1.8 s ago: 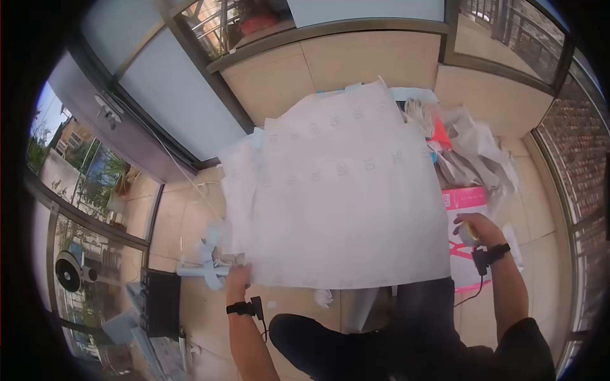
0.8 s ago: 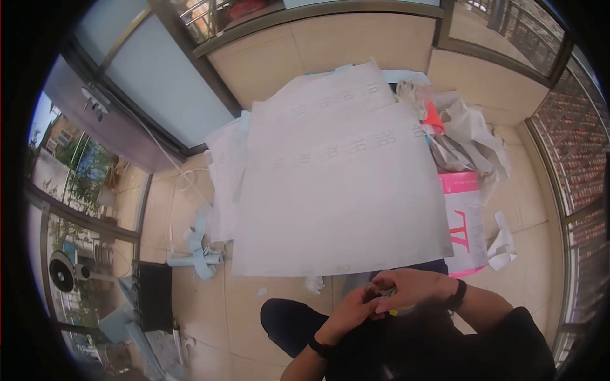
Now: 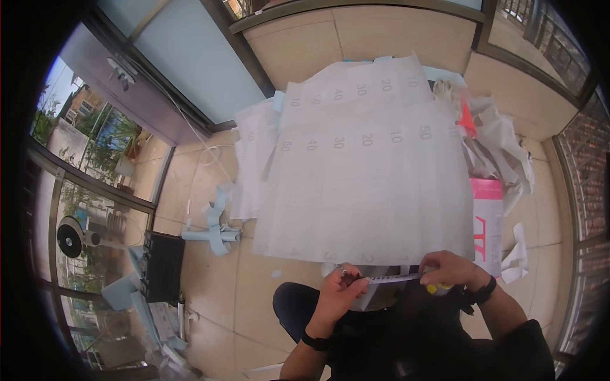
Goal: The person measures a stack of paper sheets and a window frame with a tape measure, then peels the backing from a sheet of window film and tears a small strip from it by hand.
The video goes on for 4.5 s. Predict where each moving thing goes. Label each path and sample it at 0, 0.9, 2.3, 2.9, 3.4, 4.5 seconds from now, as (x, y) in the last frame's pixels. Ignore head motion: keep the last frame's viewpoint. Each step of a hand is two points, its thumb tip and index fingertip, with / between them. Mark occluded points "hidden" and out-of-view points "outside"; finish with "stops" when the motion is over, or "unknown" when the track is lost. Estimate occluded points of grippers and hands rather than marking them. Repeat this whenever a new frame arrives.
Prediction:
yellow and silver tape measure: (437, 285) (483, 233) (460, 157) (497, 217) (492, 251) (425, 299)
stack of white-backed numbered film sheets: (364, 186) (363, 185) (362, 129) (371, 178) (372, 200) (370, 203)
left hand: (366, 282)/(362, 278) (256, 248)/(238, 249) (272, 177)/(273, 180) (264, 249)/(263, 252) (270, 272)/(272, 276) (404, 286)/(408, 281)
right hand: (420, 281)/(423, 275) (479, 218)/(468, 216) (457, 142)/(452, 136) (494, 202)/(482, 197) (489, 238)/(478, 229) (402, 300)/(408, 255)

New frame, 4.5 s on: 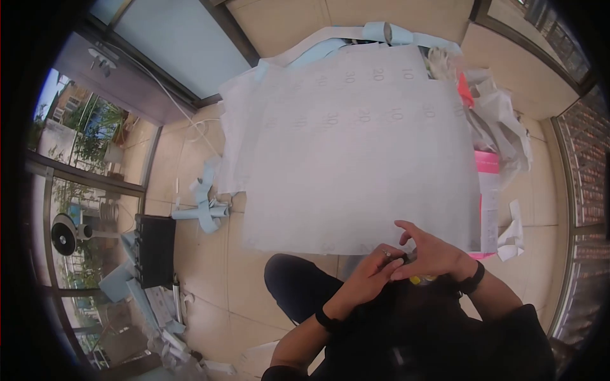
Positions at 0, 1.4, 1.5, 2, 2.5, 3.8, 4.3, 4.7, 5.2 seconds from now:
yellow and silver tape measure: (421, 276) (501, 261) (501, 261) (504, 260) (477, 240) hidden hidden hidden hidden
left hand: (398, 261)/(403, 256) (244, 234)/(250, 238) (244, 235)/(249, 238) (228, 237)/(235, 236) (214, 237)/(217, 237) unknown
right hand: (396, 278)/(402, 227) (488, 249)/(492, 253) (488, 250)/(492, 254) (490, 248)/(496, 252) (466, 241)/(468, 245) unknown

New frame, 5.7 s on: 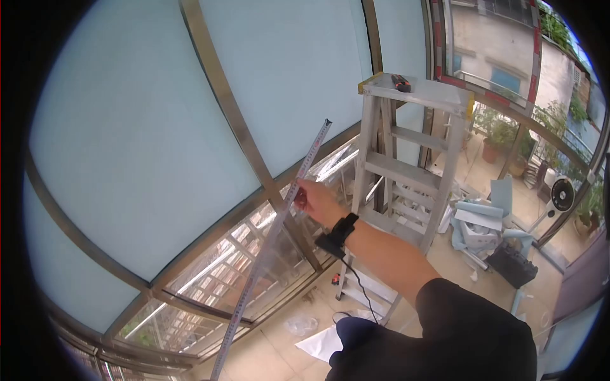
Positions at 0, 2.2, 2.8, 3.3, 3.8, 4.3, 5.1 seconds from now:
yellow and silver tape measure: (255, 271) (241, 286) (347, 378) (398, 345) outside outside hidden
left hand: outside (235, 285)/(239, 290) (350, 358)/(353, 359) outside unknown
right hand: (299, 181)/(294, 185) (266, 192)/(262, 193) (351, 364)/(351, 357) outside unknown

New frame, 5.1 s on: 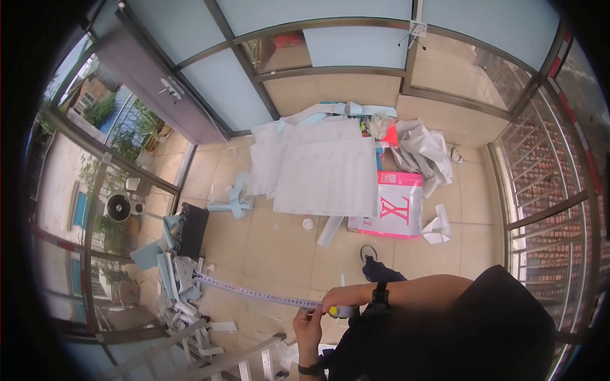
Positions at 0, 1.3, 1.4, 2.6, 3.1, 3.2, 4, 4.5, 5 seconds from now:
yellow and silver tape measure: (340, 311) (378, 192) (376, 188) (362, 160) (367, 140) (364, 141) (343, 180) (344, 180) (339, 171)
stack of white-backed numbered film sheets: (326, 175) (325, 172) (325, 171) (318, 150) (315, 125) (315, 126) (312, 145) stops
left hand: (317, 308)/(319, 307) (281, 200)/(275, 201) (283, 194)/(280, 196) (268, 152)/(267, 150) (269, 133)/(267, 132) (271, 135)/(270, 133) (302, 176)/(304, 171) (305, 171)/(305, 170) (299, 164)/(297, 163)
right hand: (323, 311)/(327, 316) (375, 186)/(375, 187) (373, 183)/(373, 184) (357, 155)/(358, 156) (363, 133)/(362, 132) (361, 134)/(360, 132) (340, 175)/(339, 171) (339, 175)/(340, 171) (336, 166)/(335, 163)

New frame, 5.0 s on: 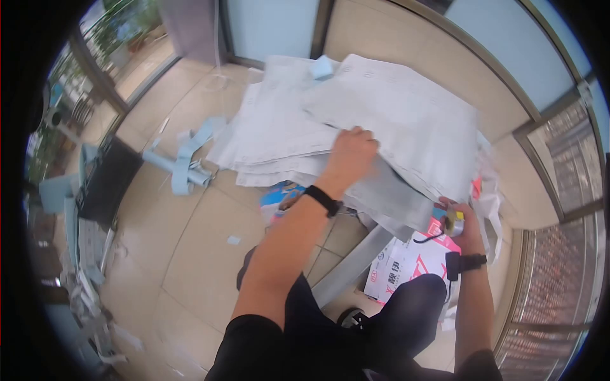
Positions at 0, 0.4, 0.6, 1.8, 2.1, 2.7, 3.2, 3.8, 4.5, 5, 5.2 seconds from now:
yellow and silver tape measure: (455, 223) (459, 229) (447, 239) (434, 241) (424, 244) (490, 193) (455, 225) (415, 225) (411, 228) (421, 235) (465, 237)
stack of white-backed numbered film sheets: (400, 129) (415, 134) (418, 134) (419, 139) (420, 121) (442, 150) (434, 140) (411, 115) (424, 131) (446, 135) (443, 140)
left hand: (373, 157)/(370, 153) (375, 154)/(366, 151) (387, 122)/(379, 119) (392, 116)/(387, 106) (403, 88)/(397, 76) (401, 139)/(404, 130) (400, 113)/(399, 111) (411, 81)/(411, 77) (409, 95)/(411, 92) (404, 99)/(408, 96) (395, 122)/(404, 119)
right hand: (455, 209)/(446, 198) (463, 214)/(448, 204) (448, 224)/(435, 216) (437, 226)/(427, 220) (424, 233)/(417, 228) (503, 180)/(479, 158) (464, 214)/(451, 201) (418, 211)/(414, 207) (414, 216)/(410, 212) (423, 222)/(414, 224) (470, 226)/(451, 217)

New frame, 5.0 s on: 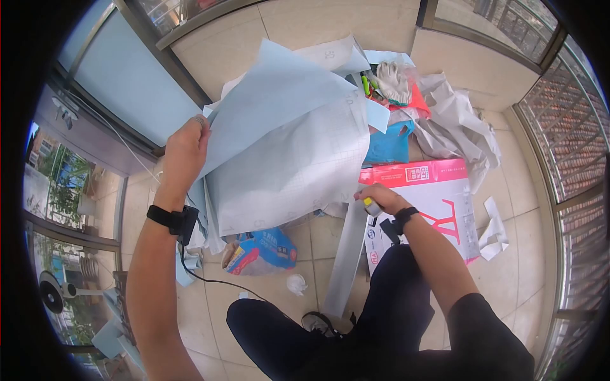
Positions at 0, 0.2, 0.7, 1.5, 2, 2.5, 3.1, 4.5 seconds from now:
yellow and silver tape measure: (371, 206) (402, 190) (402, 163) (366, 198) (380, 202) (397, 191) (380, 142) (387, 189)
stack of white-backed numbered film sheets: (281, 114) (285, 120) (288, 129) (254, 100) (279, 103) (294, 115) (287, 125) (250, 93)
left hand: (206, 135)/(206, 129) (220, 156)/(224, 146) (237, 163)/(231, 165) (193, 105)/(191, 97) (206, 115)/(203, 106) (221, 149)/(221, 137) (235, 156)/(227, 140) (192, 103)/(194, 89)
right hand: (363, 193)/(358, 200) (397, 175)/(371, 179) (404, 138)/(362, 129) (357, 187)/(354, 186) (371, 188)/(366, 189) (390, 180)/(361, 177) (375, 120)/(348, 109) (374, 173)/(358, 169)

